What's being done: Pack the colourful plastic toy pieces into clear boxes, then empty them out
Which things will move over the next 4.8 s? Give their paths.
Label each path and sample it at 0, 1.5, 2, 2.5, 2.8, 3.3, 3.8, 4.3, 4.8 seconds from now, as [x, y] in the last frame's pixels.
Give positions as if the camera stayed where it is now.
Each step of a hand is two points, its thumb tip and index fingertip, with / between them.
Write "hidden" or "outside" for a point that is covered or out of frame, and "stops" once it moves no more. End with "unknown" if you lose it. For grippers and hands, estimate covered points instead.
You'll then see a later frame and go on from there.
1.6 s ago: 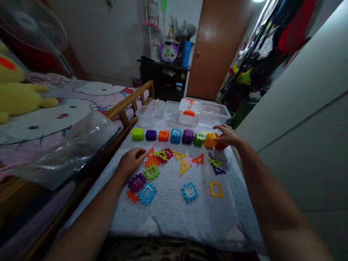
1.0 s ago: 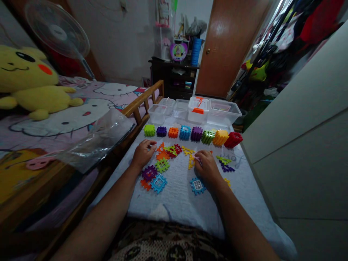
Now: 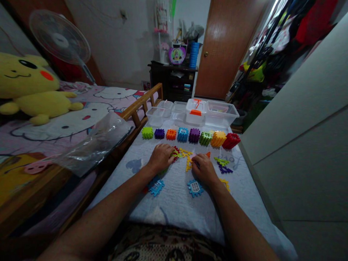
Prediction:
red lattice square tile: [176, 154] [189, 164] [189, 164] [189, 165] [190, 164] [196, 161] [199, 157] [189, 163] [190, 164]
red square tile: [170, 153] [170, 153] [175, 151] [177, 156] [177, 157] [178, 156] [189, 163] [189, 165] [189, 166]
green triangle tile: [179, 154] [181, 166] [179, 169] stops
left hand: [175, 157]/[174, 153] [186, 172]/[187, 165] [176, 156]/[174, 149] [178, 162]/[178, 152] [178, 162]/[175, 157] [177, 156]/[180, 152] [184, 155]/[188, 153] [158, 149]/[159, 146] [155, 148]/[155, 147]
right hand: [194, 162]/[191, 163] [196, 164]/[190, 158] [188, 169]/[188, 159] [190, 171]/[188, 157] [191, 169]/[188, 156] [198, 165]/[195, 156] [196, 161]/[196, 152] [188, 168]/[188, 155] [187, 168]/[190, 156]

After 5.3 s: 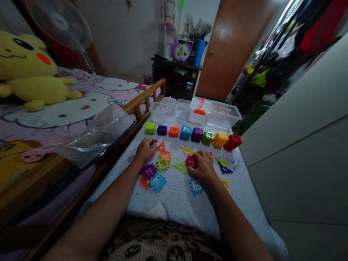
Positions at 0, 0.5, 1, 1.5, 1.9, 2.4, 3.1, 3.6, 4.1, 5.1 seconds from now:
red lattice square tile: [191, 162] [225, 146] [237, 136] [236, 137] [237, 137] [237, 137] hidden hidden hidden hidden
red square tile: [190, 164] [225, 148] [236, 138] [235, 139] hidden hidden hidden hidden hidden hidden
orange square tile: [165, 157] [165, 157] [165, 157] [165, 157] [165, 157] [165, 157] [168, 156] [175, 159] [176, 160] [176, 129]
left hand: [157, 145]/[158, 143] [157, 146]/[158, 143] [157, 146]/[158, 144] [158, 146]/[158, 143] [157, 146]/[158, 144] [161, 148]/[162, 145] [168, 159]/[169, 155] [175, 162]/[175, 158] [175, 166]/[178, 158] [172, 135]/[177, 127]
right hand: [189, 166]/[191, 158] [222, 150]/[223, 142] [237, 140]/[237, 133] [236, 143]/[233, 134] [237, 140]/[238, 131] [193, 165]/[189, 162] stops

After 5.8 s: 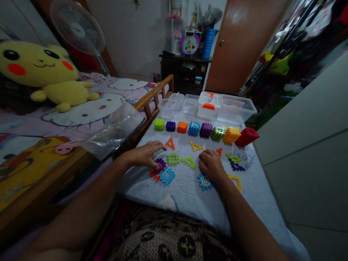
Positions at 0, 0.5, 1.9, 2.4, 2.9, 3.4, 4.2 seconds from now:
orange square tile: [155, 175] [159, 166] [173, 154] [175, 148] [184, 123] stops
purple square tile: [160, 165] [163, 162] [180, 147] stops
left hand: [159, 167]/[167, 152] [162, 171]/[167, 159] [174, 157]/[173, 146] [175, 154]/[176, 142] [179, 128]/[184, 121] [180, 128]/[185, 121] [179, 152]/[183, 142]

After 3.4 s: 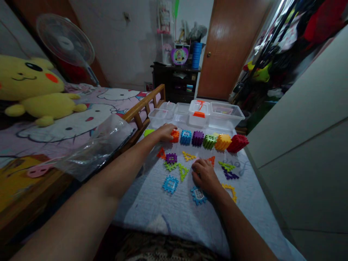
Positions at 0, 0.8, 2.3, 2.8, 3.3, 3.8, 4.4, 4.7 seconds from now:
purple square tile: [171, 158] [172, 157] [199, 133] [199, 133] [199, 133] [199, 133] hidden hidden
green lattice square tile: [170, 165] [170, 165] [170, 165] [170, 165] [170, 165] [172, 165] [185, 169] [188, 171]
orange triangle tile: [212, 160] [212, 160] [212, 160] [204, 163] [198, 163] [197, 164] [200, 165] [200, 165]
left hand: [171, 138]/[177, 130] [172, 163]/[175, 152] [197, 137]/[199, 129] [164, 164]/[167, 156] [168, 169]/[170, 160] [173, 170]/[171, 162] [182, 175]/[186, 161] [185, 176]/[190, 163]
right hand: [194, 172]/[192, 171] [196, 169]/[193, 167] [203, 167]/[196, 163] [208, 164]/[204, 159] [202, 166]/[197, 162] [200, 166]/[195, 164] [189, 175]/[189, 158] [188, 177]/[189, 161]

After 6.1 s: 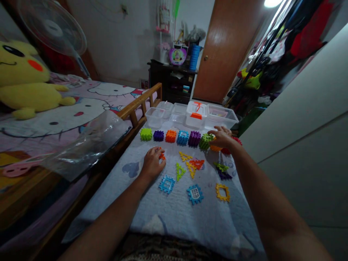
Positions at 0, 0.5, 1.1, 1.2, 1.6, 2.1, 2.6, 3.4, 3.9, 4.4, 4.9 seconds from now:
yellow square frame tile: [222, 192] [222, 192] [223, 192] [222, 192] [216, 183] [209, 178] [211, 174] [221, 139] stops
blue square frame tile: [167, 184] [167, 184] [167, 184] [167, 185] [166, 184] [171, 177] [170, 176] [172, 170] [171, 172] [168, 174] [167, 172]
blue lattice square tile: [195, 194] [195, 194] [195, 194] [195, 194] [195, 194] [195, 194] [195, 194] [195, 194] [195, 194] [193, 193] [183, 171]
left hand: [163, 158]/[164, 153] [163, 160]/[167, 153] [169, 168]/[172, 161] [169, 174]/[172, 167] [165, 195]/[173, 178] [171, 185]/[175, 171] [172, 185]/[174, 170] [170, 168]/[170, 172] [169, 169]/[171, 166] [170, 181]/[174, 165] [170, 177]/[172, 164]
right hand: [210, 143]/[208, 134] [210, 142]/[210, 132] [226, 183]/[225, 181] [223, 189]/[223, 184] [217, 178]/[215, 174] [205, 176]/[211, 167] [208, 175]/[210, 168] [221, 143]/[218, 136] [208, 164]/[206, 160] [197, 201]/[193, 188] [188, 170]/[188, 161]

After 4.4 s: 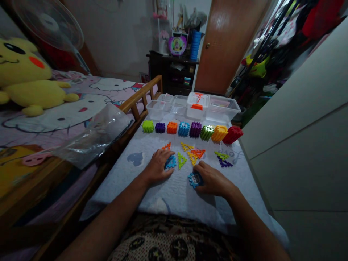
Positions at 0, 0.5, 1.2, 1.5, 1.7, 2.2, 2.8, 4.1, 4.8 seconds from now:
blue square frame tile: [171, 162] [169, 161] [186, 162] [187, 161] [186, 161] [173, 131] [185, 123] stops
blue lattice square tile: [195, 179] [184, 159] [187, 163] [187, 162] [186, 163] [174, 132] [185, 125] hidden hidden
left hand: [172, 169]/[176, 154] [172, 165]/[174, 154] [186, 168]/[193, 154] [185, 167]/[193, 153] [184, 166]/[192, 152] [173, 137]/[178, 126] [183, 128]/[189, 118] [169, 156]/[170, 145] [168, 144]/[168, 147]
right hand: [198, 186]/[194, 175] [189, 159]/[189, 150] [204, 150]/[200, 148] [204, 151]/[201, 148] [204, 150]/[201, 148] [204, 151]/[201, 149] [203, 151]/[200, 149] [199, 154]/[198, 150] [197, 157]/[195, 149]

